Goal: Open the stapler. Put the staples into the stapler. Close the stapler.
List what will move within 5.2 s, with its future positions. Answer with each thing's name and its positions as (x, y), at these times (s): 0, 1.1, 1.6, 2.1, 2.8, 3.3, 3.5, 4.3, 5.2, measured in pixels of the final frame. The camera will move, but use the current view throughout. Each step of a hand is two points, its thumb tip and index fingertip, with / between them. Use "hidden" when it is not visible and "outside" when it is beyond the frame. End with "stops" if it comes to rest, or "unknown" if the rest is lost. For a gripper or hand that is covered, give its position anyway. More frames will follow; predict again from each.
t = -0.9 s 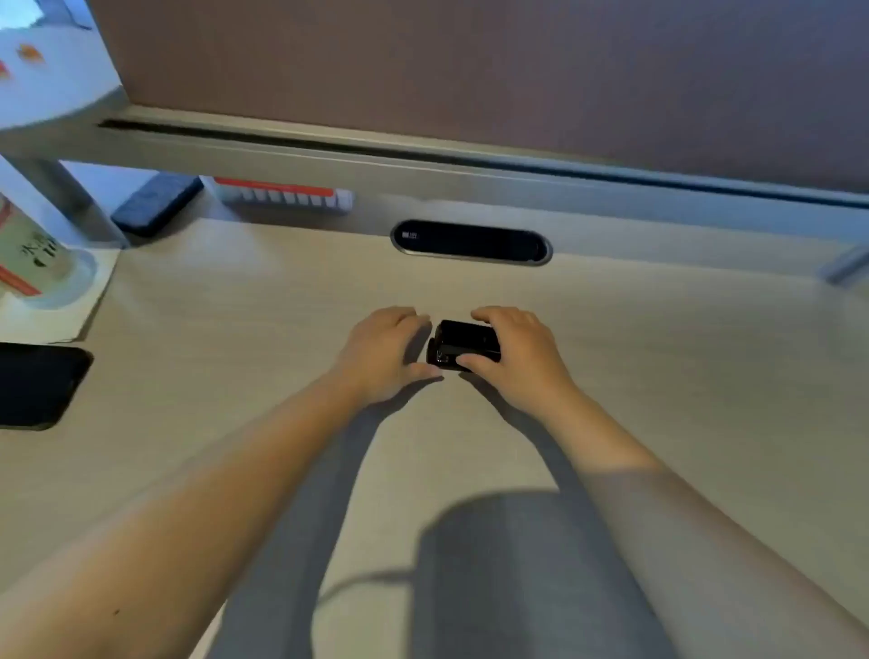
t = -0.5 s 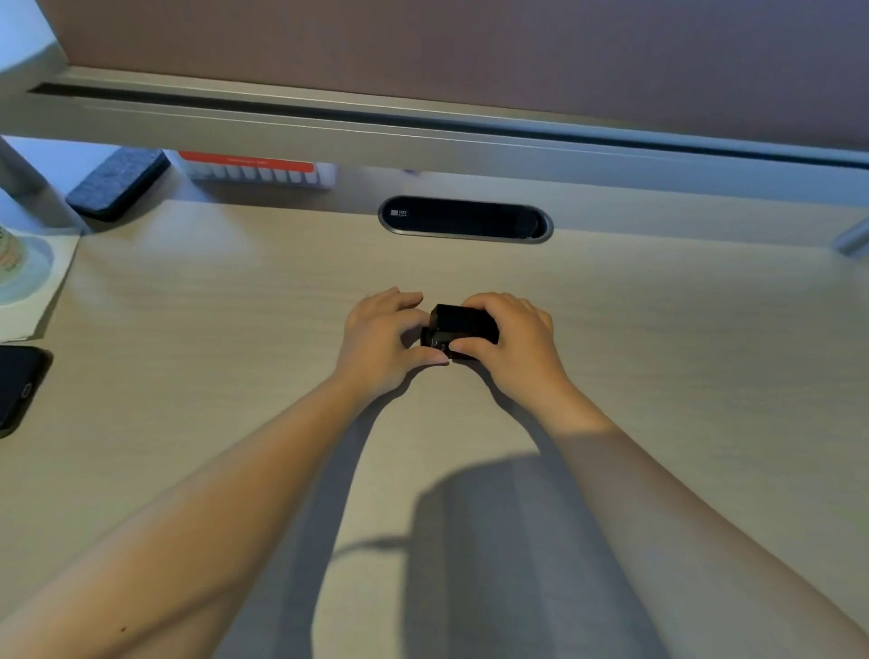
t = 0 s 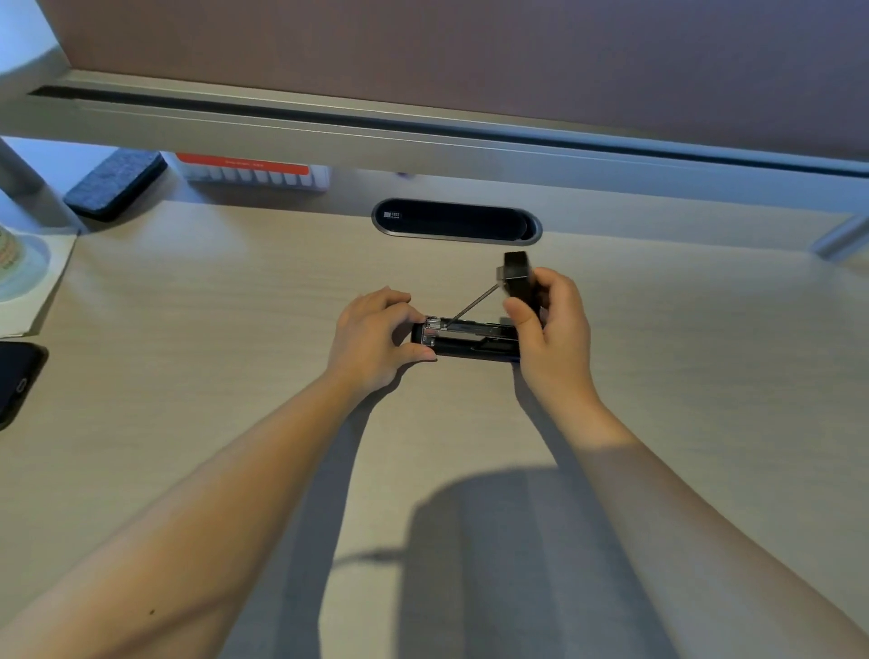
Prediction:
black stapler: (475, 337) (492, 370) (504, 461) (504, 587) outside outside outside (483, 625) (489, 655)
silver strip of staples: hidden (641, 551) (639, 533) (546, 597) (475, 629) (474, 626) (432, 608) stops
left hand: (434, 348)/(422, 321) (448, 385)/(436, 371) (451, 481)/(436, 464) (452, 599)/(435, 591) outside/(445, 613) outside/(435, 618) outside/(437, 615) (414, 647)/(400, 583) (419, 626)/(405, 568)
right hand: (507, 296)/(513, 271) (581, 444)/(633, 388) (631, 567)/(647, 554) outside/(547, 626) outside/(468, 654) outside/(470, 640) outside outside/(536, 625) outside

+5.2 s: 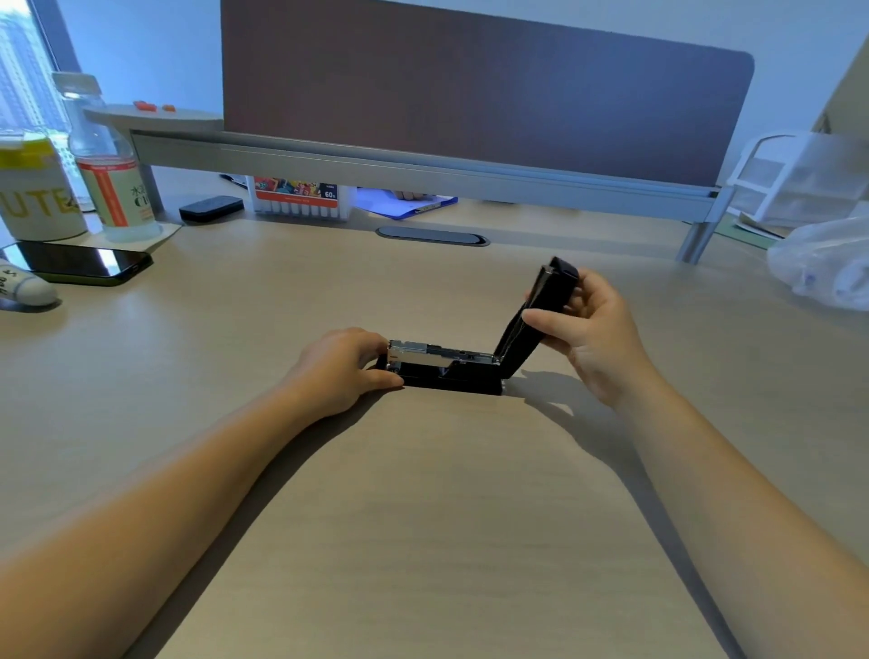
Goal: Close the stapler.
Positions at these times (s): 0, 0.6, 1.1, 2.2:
black stapler: (456, 368) (441, 352) (451, 357) (445, 294)
left hand: (405, 370)/(395, 351) (408, 371)/(399, 349) (401, 375)/(413, 304) (410, 304)/(397, 292)
right hand: (516, 317)/(539, 279) (420, 345)/(413, 304) (470, 380)/(477, 338) (472, 307)/(480, 284)

